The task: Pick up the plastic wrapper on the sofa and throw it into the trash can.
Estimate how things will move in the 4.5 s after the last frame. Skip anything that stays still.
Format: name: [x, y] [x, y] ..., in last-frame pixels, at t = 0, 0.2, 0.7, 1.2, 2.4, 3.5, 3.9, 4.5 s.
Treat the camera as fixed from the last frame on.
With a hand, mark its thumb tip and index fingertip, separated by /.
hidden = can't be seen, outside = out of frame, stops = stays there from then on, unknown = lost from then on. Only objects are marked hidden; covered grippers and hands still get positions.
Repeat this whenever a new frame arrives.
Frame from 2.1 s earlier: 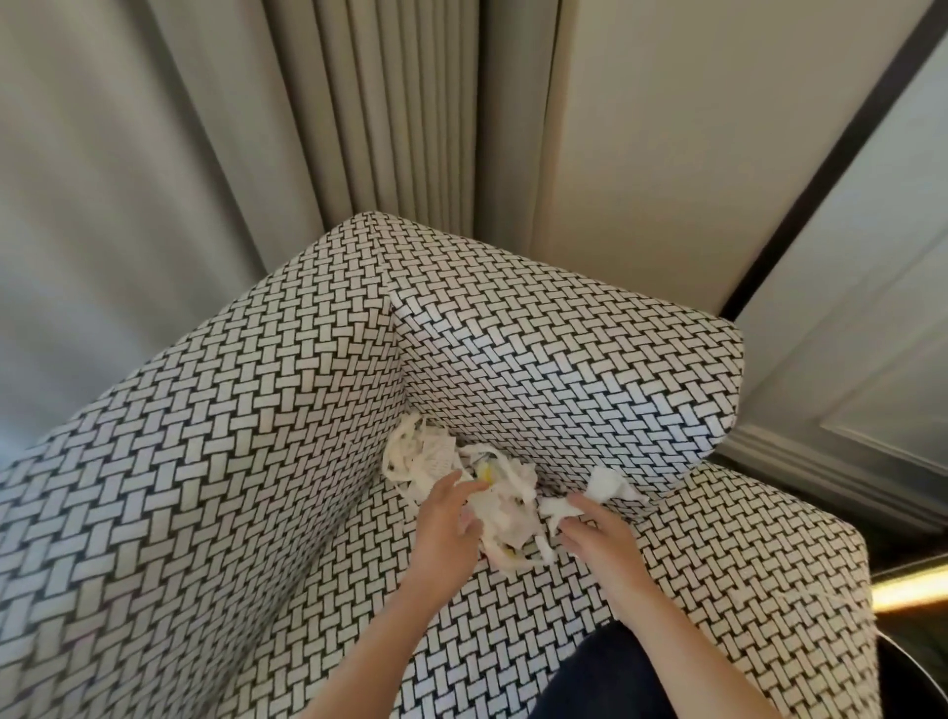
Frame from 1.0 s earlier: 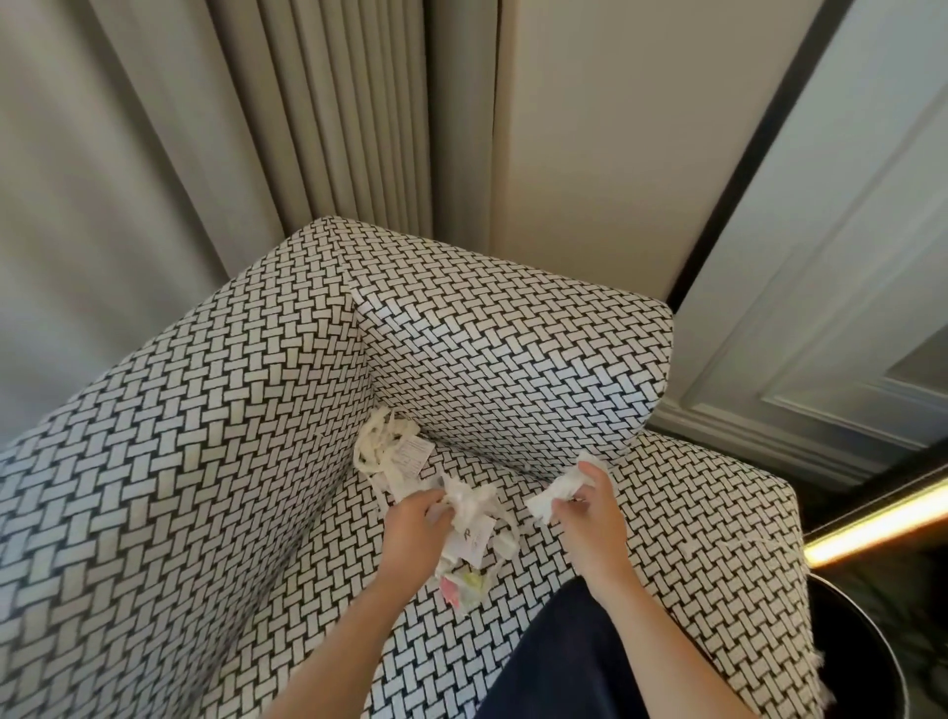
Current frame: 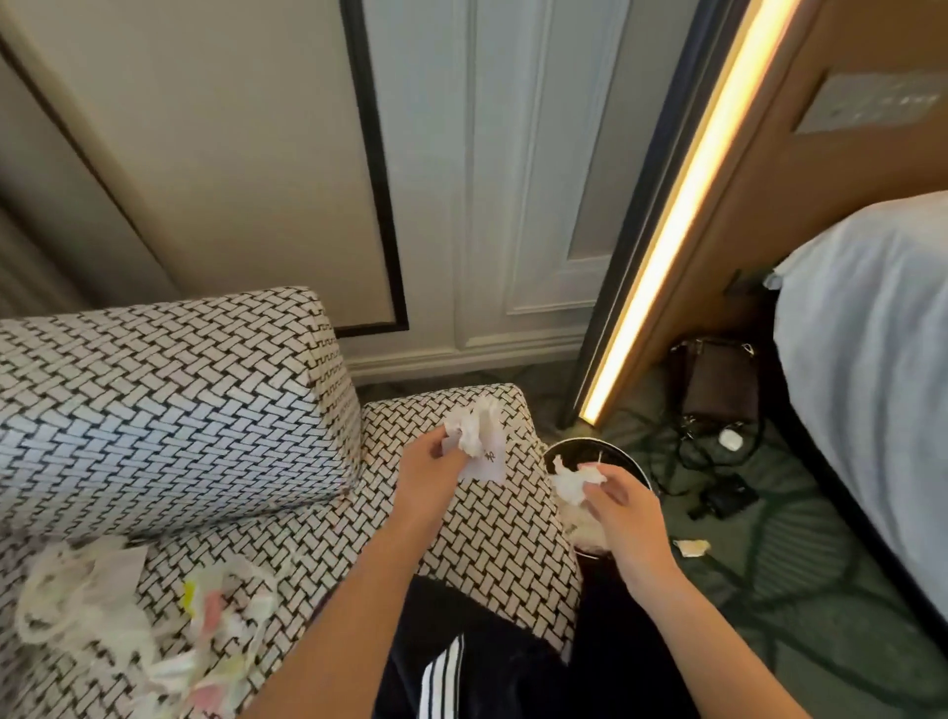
crumpled white tissue: [575, 482] [621, 484] [643, 511] [641, 510] hidden hidden hidden hidden
crumpled tissue with paper label: [478, 437] [554, 424] [605, 460] [605, 488] hidden hidden hidden hidden
pink and yellow plastic wrapper: [204, 640] [204, 640] [204, 640] [204, 640] [204, 640] [204, 640] [199, 663] outside
long white paper strip: [259, 600] [259, 600] [259, 600] [259, 600] [259, 600] [259, 600] [240, 616] [208, 643]
left hand: [474, 436]/[481, 441] [543, 423]/[552, 424] [588, 449]/[586, 441] [590, 456]/[591, 441] [262, 513]/[280, 496] outside/[143, 644] [210, 689]/[206, 647] outside
right hand: [586, 484]/[579, 464] [632, 489]/[626, 470] [652, 513]/[644, 500] [650, 512]/[642, 497] [397, 460]/[387, 444] [255, 622]/[245, 584] [232, 634]/[217, 596] [211, 644]/[199, 585]

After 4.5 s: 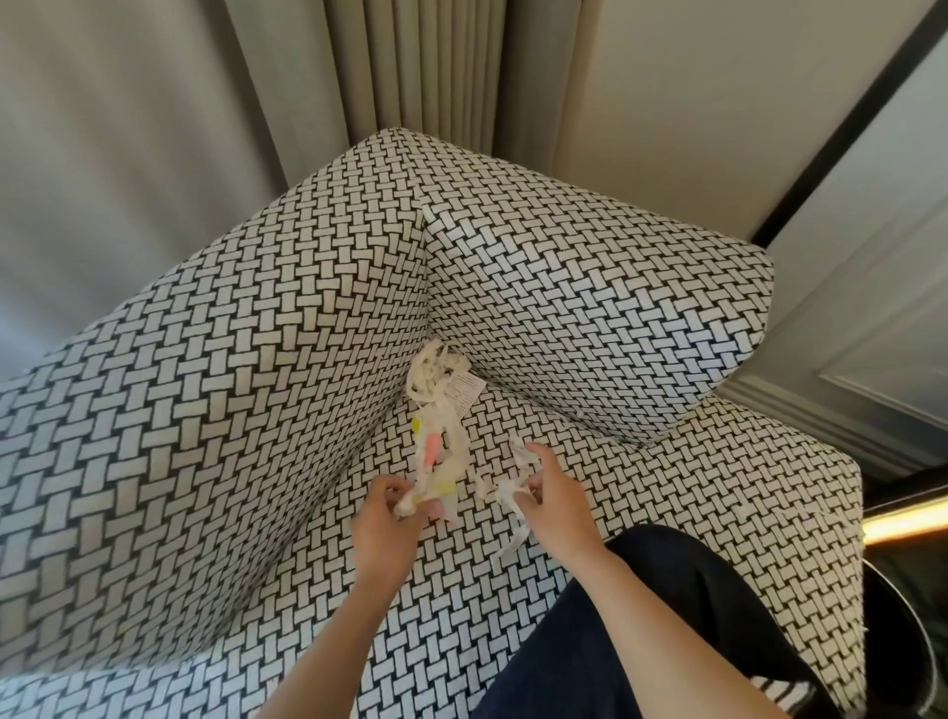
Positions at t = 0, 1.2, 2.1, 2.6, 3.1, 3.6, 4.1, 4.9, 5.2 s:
pink and yellow plastic wrapper: [434, 471] [421, 485] [421, 488] [430, 482] [674, 456] outside outside outside outside
long white paper strip: [518, 486] [524, 474] [551, 590] [551, 500] [753, 498] outside [877, 662] hidden hidden
left hand: [438, 500]/[414, 486] [426, 515]/[405, 488] [427, 517]/[407, 500] [434, 509]/[414, 495] [661, 478]/[650, 456] [938, 578]/[920, 554] outside [931, 560]/[941, 559] [805, 549]/[801, 489]
right hand: [514, 488]/[521, 439] [516, 473]/[507, 436] [481, 482]/[485, 471] [551, 458]/[554, 475] [789, 473]/[773, 474] outside [936, 664]/[933, 634] outside [881, 537]/[871, 516]

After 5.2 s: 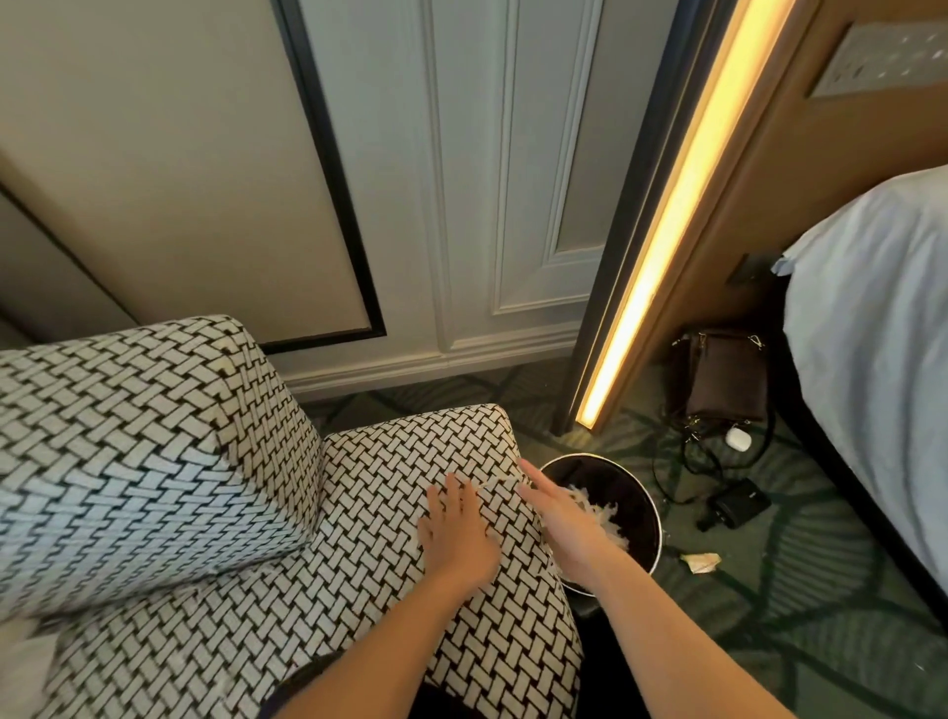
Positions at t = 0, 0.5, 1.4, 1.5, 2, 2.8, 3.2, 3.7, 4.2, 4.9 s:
bunch of shredded white paper: [12, 667] [12, 667] [12, 667] [12, 667] [12, 667] [12, 667] [12, 667] outside outside [0, 691]
white printed card: [36, 661] [36, 661] [36, 661] [36, 661] [36, 661] [36, 661] [36, 661] [36, 661] [36, 661] outside
small white paper scrap: outside outside outside outside outside outside outside outside [130, 718] outside
left hand: [487, 525]/[463, 469] [560, 524]/[556, 468] [517, 475]/[539, 467] [495, 485]/[517, 478] [180, 618]/[193, 598] outside outside outside outside outside
right hand: [514, 482]/[511, 459] [544, 482]/[532, 465] [599, 493]/[591, 487] [578, 486]/[571, 480] [268, 565]/[266, 554] outside outside outside [132, 712]/[127, 704] [139, 717]/[133, 709]

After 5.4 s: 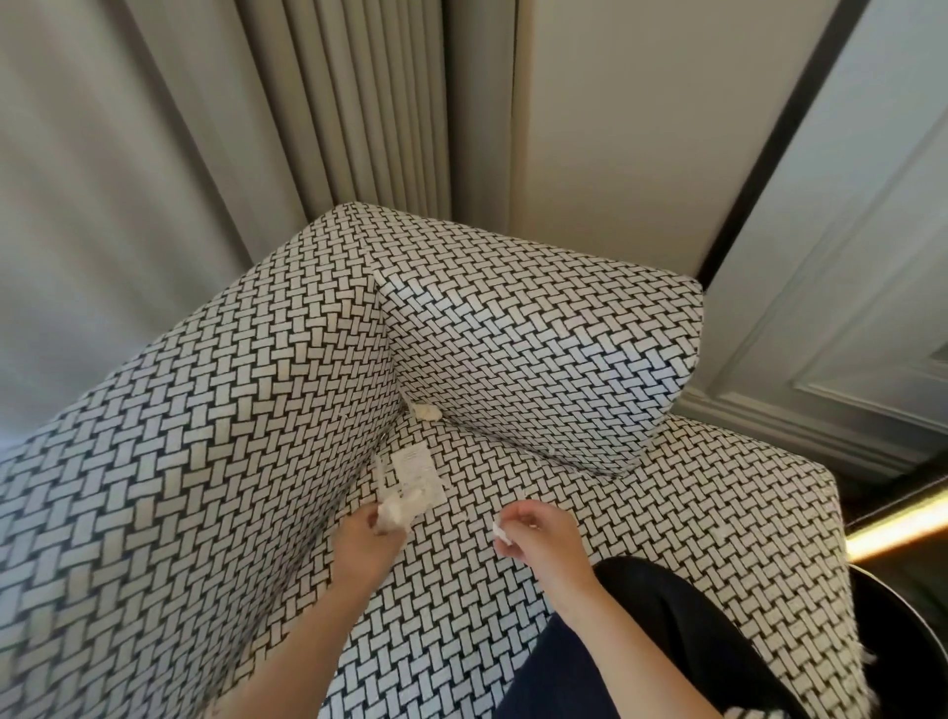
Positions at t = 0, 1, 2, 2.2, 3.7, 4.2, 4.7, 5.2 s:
bunch of shredded white paper: [390, 504] [898, 551] [906, 653] [906, 653] hidden hidden hidden hidden
white printed card: [418, 477] [416, 474] [416, 474] [416, 474] [416, 474] [426, 476] [518, 461] [527, 446]
small white paper scrap: [501, 532] outside hidden hidden hidden hidden hidden hidden
left hand: [401, 531]/[393, 508] [918, 579]/[917, 558] outside outside [370, 515]/[376, 503] [358, 520]/[366, 509] [391, 501]/[374, 464] [445, 508]/[459, 479]
right hand: [499, 526]/[492, 522] outside outside outside [420, 539]/[394, 488] [440, 545]/[436, 492] [530, 502]/[511, 480] [538, 478]/[528, 457]

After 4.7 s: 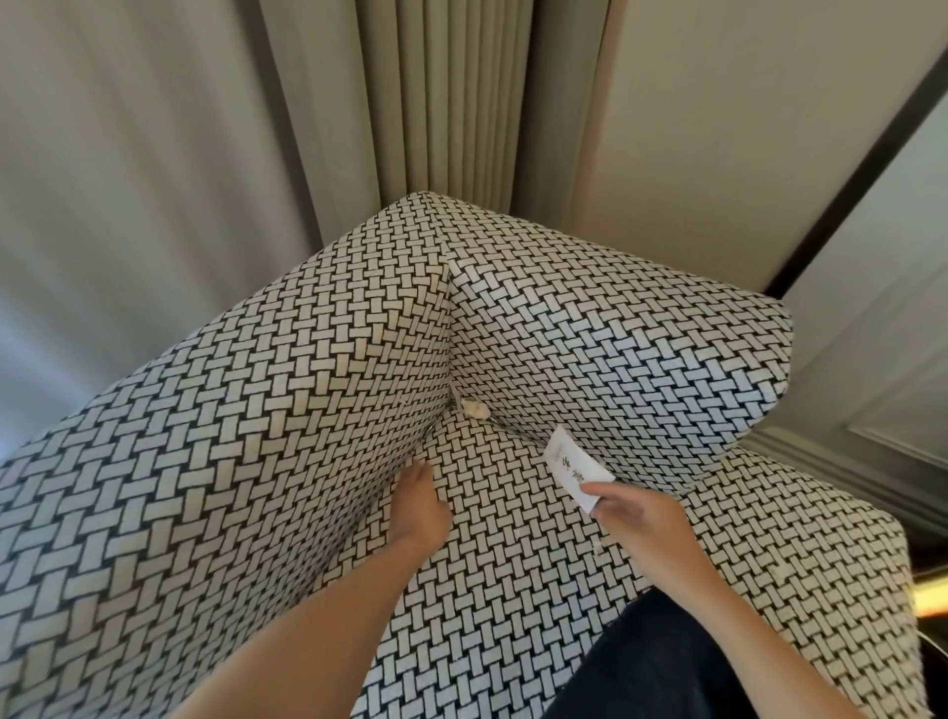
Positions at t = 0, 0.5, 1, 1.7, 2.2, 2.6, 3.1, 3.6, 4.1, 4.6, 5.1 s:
white printed card: [576, 470] [586, 456] [583, 457] [582, 453] [572, 457] [578, 455] [612, 458] [930, 626] outside hidden hidden
small cream paper wad: [476, 409] [476, 409] [476, 409] [480, 416] [483, 422] [477, 422] [562, 451] [827, 545] outside hidden hidden
left hand: [436, 495]/[421, 455] [494, 509]/[512, 481] [468, 499]/[469, 500] [495, 428]/[499, 436] [468, 416]/[473, 422] [466, 423]/[467, 414] [560, 454]/[559, 441] [827, 561]/[820, 548] outside outside/[946, 606] [710, 496]/[728, 518]
right hand: [590, 514]/[574, 488] [601, 490]/[592, 467] [604, 488]/[596, 469] [599, 484]/[594, 466] [594, 482]/[584, 469] [601, 479]/[591, 465] [646, 478]/[644, 467] outside outside outside [800, 548]/[777, 521]

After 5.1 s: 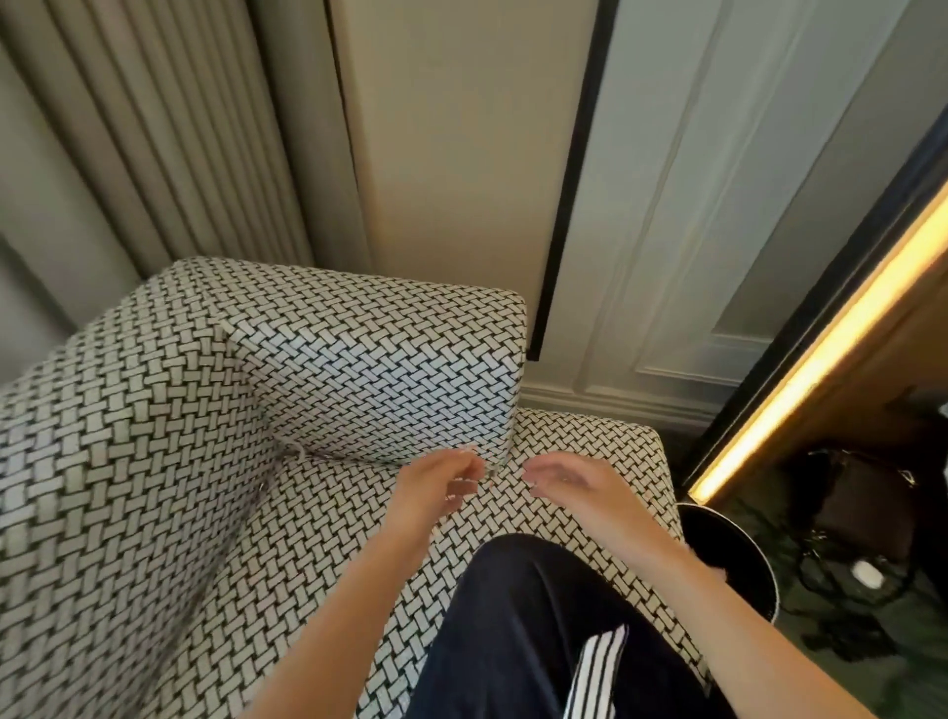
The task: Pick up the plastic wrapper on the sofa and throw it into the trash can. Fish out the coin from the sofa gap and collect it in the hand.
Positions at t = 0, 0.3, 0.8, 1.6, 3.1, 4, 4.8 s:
tiny white paper fleck: hidden [372, 504] [417, 517] [781, 510] hidden hidden hidden
left hand: [470, 460]/[483, 472] [377, 514]/[395, 514] [430, 517]/[432, 530] [690, 527]/[697, 530] outside/[209, 685] stops
right hand: [528, 475]/[514, 460] [369, 521]/[361, 492] [420, 518]/[412, 521] [776, 516]/[781, 508] [285, 628]/[266, 626] [183, 648]/[168, 603] [168, 644]/[174, 612]

